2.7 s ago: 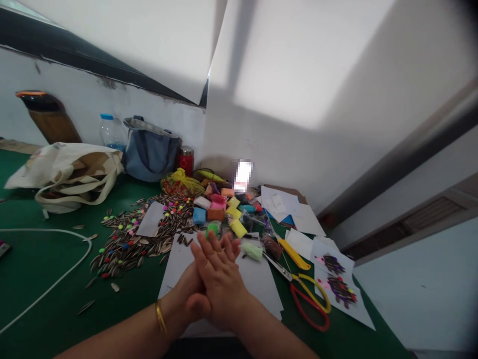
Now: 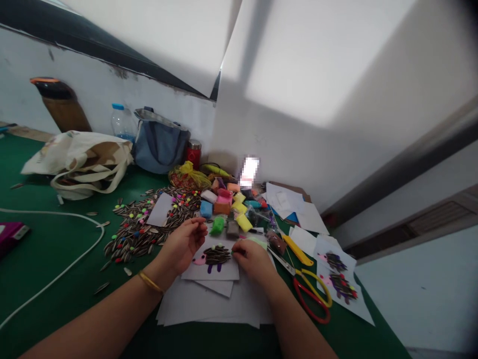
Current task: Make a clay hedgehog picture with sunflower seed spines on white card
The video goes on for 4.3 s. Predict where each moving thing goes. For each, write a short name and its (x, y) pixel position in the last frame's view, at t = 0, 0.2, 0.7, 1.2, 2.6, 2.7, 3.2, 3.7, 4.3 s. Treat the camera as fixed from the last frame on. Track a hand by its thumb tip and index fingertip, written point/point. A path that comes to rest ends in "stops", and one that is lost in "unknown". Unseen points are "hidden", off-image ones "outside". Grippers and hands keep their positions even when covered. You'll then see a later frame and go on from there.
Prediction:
left hand: (199, 226)/(202, 220) (199, 226)/(202, 221) (209, 257)/(211, 256) (212, 262)/(212, 260) (212, 252)/(215, 248) (214, 243)/(221, 236) (230, 255)/(224, 256) (222, 237)/(225, 247) (211, 226)/(211, 232)
right hand: (237, 254)/(232, 253) (236, 253)/(230, 250) (226, 259)/(223, 257) (221, 262)/(221, 260) (224, 257)/(222, 252) (227, 251)/(223, 247) (223, 257)/(224, 257) (236, 246)/(234, 244) (235, 255)/(229, 249)

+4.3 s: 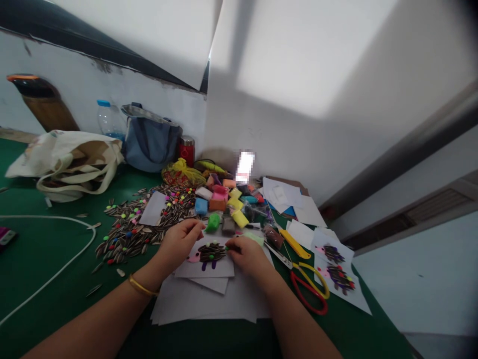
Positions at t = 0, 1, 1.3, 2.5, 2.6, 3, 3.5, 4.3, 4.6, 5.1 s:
left hand: (204, 224)/(205, 230) (202, 233)/(203, 238) stops

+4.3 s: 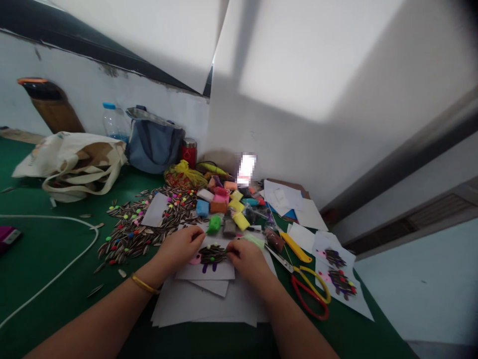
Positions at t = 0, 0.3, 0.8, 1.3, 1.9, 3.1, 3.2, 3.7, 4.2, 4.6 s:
left hand: (203, 236)/(203, 241) (203, 235)/(203, 240) (203, 236)/(204, 240) (204, 236)/(203, 241) (203, 237)/(203, 241) (217, 246)/(218, 249) (218, 248)/(218, 250) (220, 255)/(221, 246) (215, 256)/(219, 243) (210, 241)/(212, 237)
right hand: (230, 255)/(226, 253) (231, 253)/(225, 247) (230, 253)/(224, 252) (227, 254)/(222, 252) (229, 255)/(223, 249) (226, 254)/(223, 237) (225, 255)/(222, 242) (231, 252)/(229, 250) (232, 253)/(226, 250) (230, 253)/(223, 248)

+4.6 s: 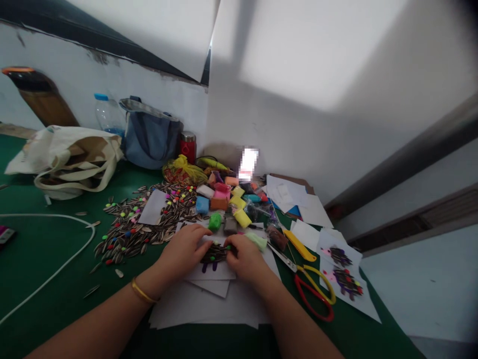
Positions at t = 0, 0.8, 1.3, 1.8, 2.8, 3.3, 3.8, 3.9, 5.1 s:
left hand: (210, 240)/(212, 235) (207, 238)/(208, 237) (204, 239)/(207, 240) (205, 240)/(206, 245) (202, 241)/(204, 248) (201, 241)/(203, 247) (204, 240)/(204, 246) (208, 240)/(208, 241) (216, 245)/(221, 246)
right hand: (231, 252)/(224, 247) (229, 252)/(222, 249) (229, 250)/(224, 249) (228, 250)/(224, 251) (231, 255)/(223, 245) (231, 254)/(223, 245) (233, 250)/(227, 249) (232, 249)/(228, 246) (236, 244)/(232, 241)

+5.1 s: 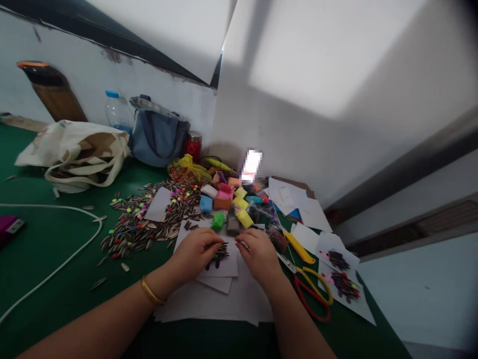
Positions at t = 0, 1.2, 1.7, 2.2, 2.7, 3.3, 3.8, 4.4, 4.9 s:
striped sunflower seed: (238, 242) hidden hidden (242, 237) (240, 237) (230, 244) (229, 246) (227, 247) (234, 247)
left hand: (220, 243)/(224, 244) (202, 239)/(206, 243) (202, 240)/(207, 243) (203, 240)/(206, 244) (202, 236)/(207, 236) (223, 248)/(224, 249) (212, 231)/(211, 238) (227, 243)/(220, 258) (227, 244)/(223, 256)
right hand: (239, 243)/(235, 241) (232, 248)/(231, 251) (231, 247)/(228, 250) (244, 235)/(241, 237) (244, 238)/(245, 240) (235, 244)/(234, 245) (237, 237)/(241, 236) (221, 251)/(220, 243) (227, 250)/(221, 248)

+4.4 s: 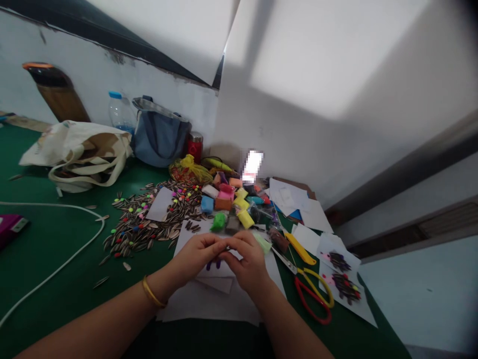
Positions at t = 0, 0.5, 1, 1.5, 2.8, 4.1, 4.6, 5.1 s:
striped sunflower seed: (228, 247) (235, 247) (241, 247) (248, 247) (248, 247) hidden hidden hidden
left hand: (228, 243)/(221, 258) (227, 244)/(224, 256) (228, 245)/(227, 254) (186, 215)/(221, 217) (189, 218)/(225, 220) (207, 230)/(206, 233) (200, 238)/(203, 239) (200, 240)/(203, 242)
right hand: (222, 251)/(220, 243) (227, 250)/(222, 248) (228, 249)/(224, 239) (185, 309)/(182, 260) (205, 271)/(193, 264) (231, 250)/(228, 247) (224, 249)/(222, 247) (221, 249)/(219, 248)

